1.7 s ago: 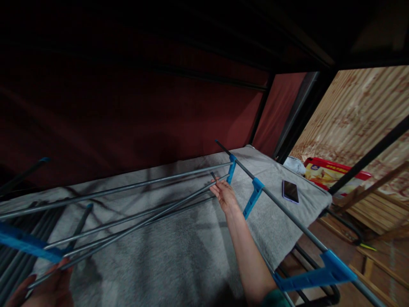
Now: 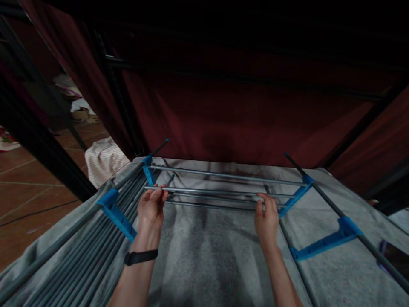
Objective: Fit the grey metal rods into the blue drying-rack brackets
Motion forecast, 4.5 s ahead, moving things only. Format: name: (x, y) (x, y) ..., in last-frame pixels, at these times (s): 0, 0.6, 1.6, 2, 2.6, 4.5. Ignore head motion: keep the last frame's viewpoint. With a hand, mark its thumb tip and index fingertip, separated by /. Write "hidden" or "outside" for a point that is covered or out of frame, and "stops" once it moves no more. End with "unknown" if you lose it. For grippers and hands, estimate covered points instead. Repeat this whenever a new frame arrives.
grey metal rod: (214, 193) (216, 188) (220, 186) stops
rack side frame with blue brackets: (118, 217) (118, 217) (112, 212) (111, 210) (112, 211) hidden
left hand: (164, 189)/(159, 188) (165, 185)/(160, 185) (156, 176)/(153, 174) (155, 175)/(152, 173) (152, 176)/(151, 172) unknown
right hand: (261, 203)/(258, 195) (198, 190)/(190, 183) (200, 188)/(188, 180) (200, 187)/(188, 179) (200, 187)/(188, 179) (162, 179)/(148, 171)

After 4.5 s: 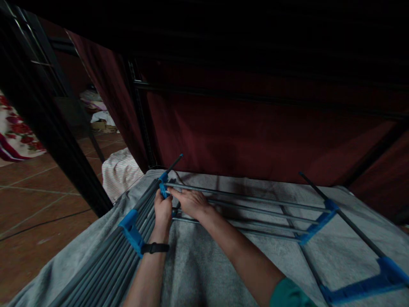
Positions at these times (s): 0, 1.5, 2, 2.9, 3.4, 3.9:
rack side frame with blue brackets: hidden (136, 235) (134, 238) (124, 255) (139, 237) (142, 231)
rack side frame with blue brackets: (363, 287) (363, 287) (362, 281) (356, 273) (353, 269) hidden
right hand: (181, 199)/(168, 190) (241, 230)/(233, 219) (304, 240)/(305, 231) unknown

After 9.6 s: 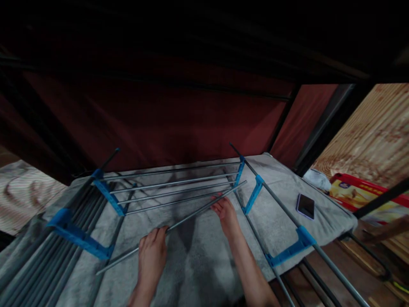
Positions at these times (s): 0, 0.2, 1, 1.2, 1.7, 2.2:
grey metal rod: (179, 223) (181, 218) (171, 233) (170, 235) (167, 237) (169, 233)
left hand: (162, 236)/(168, 229) (163, 229)/(170, 223) (155, 242)/(165, 235) (157, 243)/(164, 237) (161, 241)/(162, 238) (162, 236)/(164, 232)
right hand: (220, 200)/(220, 196) (222, 196)/(223, 198) (224, 205)/(227, 207) (227, 204)/(230, 208) (228, 205)/(232, 212) (228, 207)/(231, 213)

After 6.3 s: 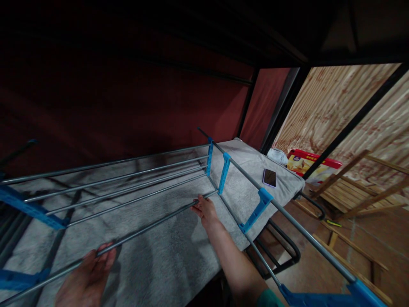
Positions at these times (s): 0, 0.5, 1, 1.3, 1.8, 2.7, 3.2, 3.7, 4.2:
grey metal rod: (131, 236) (130, 237) (130, 234) (118, 235) (115, 231) (169, 190) (145, 223) (131, 238) (135, 240)
right hand: (199, 195)/(200, 199) (197, 198)/(199, 199) (197, 201)/(200, 201) (190, 208)/(192, 209) (206, 202)/(211, 206) (186, 206)/(184, 203) (191, 198)/(191, 194) (194, 197)/(196, 199) (205, 196)/(206, 199)

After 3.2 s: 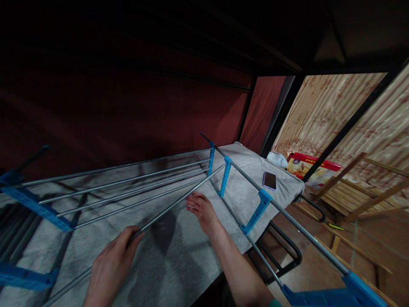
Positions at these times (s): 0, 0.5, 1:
grey metal rod: (150, 223) (137, 238) (140, 241)
left hand: (141, 237)/(138, 235) (135, 244)/(137, 240) (131, 247)/(135, 244)
right hand: (194, 200)/(194, 195) (197, 199)/(199, 201) (207, 198)/(208, 201)

